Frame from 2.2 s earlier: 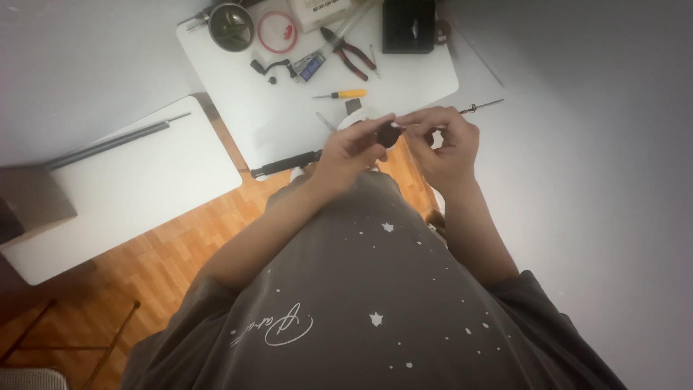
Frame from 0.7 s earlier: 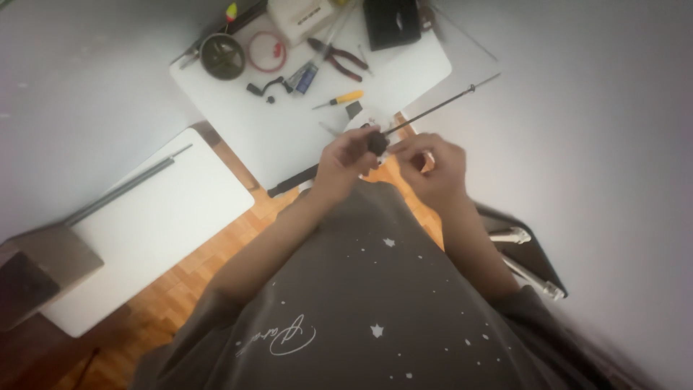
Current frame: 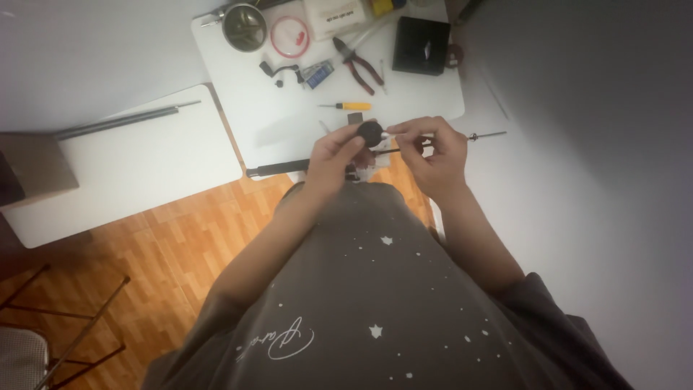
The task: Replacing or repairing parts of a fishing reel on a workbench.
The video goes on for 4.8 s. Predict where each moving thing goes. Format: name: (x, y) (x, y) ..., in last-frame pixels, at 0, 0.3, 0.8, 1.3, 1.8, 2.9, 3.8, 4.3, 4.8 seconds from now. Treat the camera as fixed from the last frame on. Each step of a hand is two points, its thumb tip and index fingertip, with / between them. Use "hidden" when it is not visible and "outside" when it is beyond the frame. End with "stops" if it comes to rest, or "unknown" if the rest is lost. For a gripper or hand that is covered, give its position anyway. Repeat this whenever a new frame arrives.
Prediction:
round black reel cap: (369, 133) (371, 133) (376, 128) (377, 128) (380, 132) (387, 143) (384, 140) (368, 124) (372, 131)
white cotton swab: (412, 135) (407, 136) (408, 136) (404, 143) (414, 138) (405, 135) (444, 123) (406, 119) (402, 134)
left hand: (360, 141)/(371, 127) (362, 139)/(374, 129) (367, 139)/(378, 127) (369, 139)/(376, 129) (370, 142)/(379, 129) (379, 151)/(388, 139) (373, 148)/(383, 137) (362, 134)/(368, 127) (366, 142)/(367, 133)
right hand: (402, 135)/(410, 137) (397, 138)/(404, 140) (401, 136)/(408, 138) (396, 143)/(403, 145) (405, 137)/(412, 140) (399, 135)/(404, 140) (433, 122)/(448, 116) (405, 133)/(400, 107) (403, 136)/(392, 125)

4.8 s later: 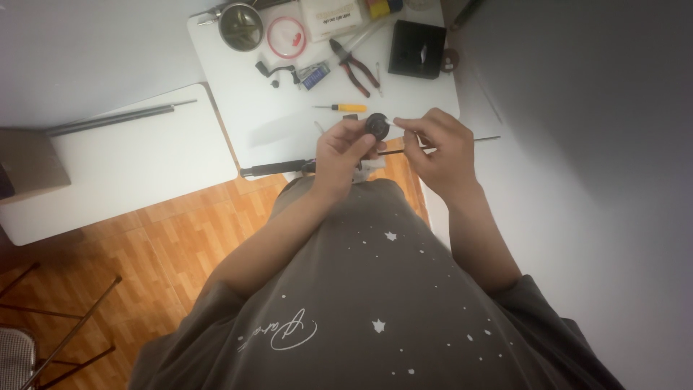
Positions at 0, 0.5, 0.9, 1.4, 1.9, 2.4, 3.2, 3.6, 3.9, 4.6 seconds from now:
round black reel cap: (377, 127) (375, 127) (375, 126) (374, 129) (370, 130) (376, 131) (385, 138) (387, 138) (385, 137) (377, 131)
left hand: (371, 138)/(372, 128) (368, 136)/(371, 129) (376, 143)/(370, 121) (380, 148)/(372, 116) (378, 145)/(361, 121) (380, 149)/(369, 121) (384, 154)/(384, 123) (387, 156)/(386, 122) (384, 154)/(386, 120) (381, 150)/(372, 118)
right hand: (409, 132)/(398, 120) (408, 136)/(398, 126) (409, 137)/(394, 128) (408, 137)/(397, 131) (403, 139)/(391, 134) (406, 138)/(394, 133) (410, 136)/(398, 129) (419, 130)/(405, 124) (419, 133)/(406, 127) (409, 139)/(398, 133)

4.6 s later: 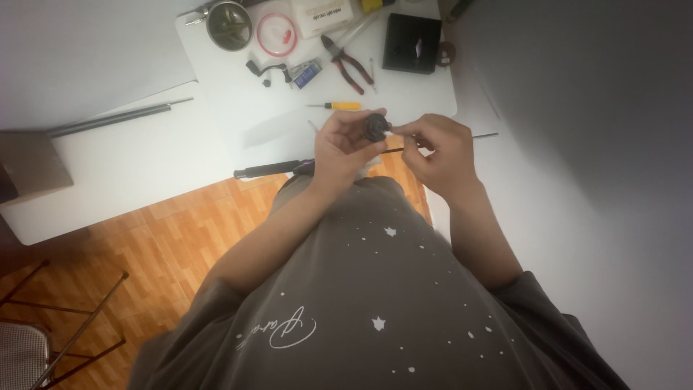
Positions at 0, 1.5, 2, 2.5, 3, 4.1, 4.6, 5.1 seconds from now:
left hand: (380, 147)/(371, 114) (379, 149)/(380, 115) (381, 149)/(377, 114) (386, 150)/(366, 122) (384, 146)/(364, 121) (388, 151)/(378, 124) (386, 153)/(386, 119) (385, 153)/(386, 119)
right hand: (408, 135)/(397, 130) (419, 125)/(407, 116) (412, 133)/(403, 131) (410, 134)/(399, 130) (407, 142)/(396, 138) (409, 137)/(397, 134) (412, 132)/(401, 124) (422, 130)/(411, 124)

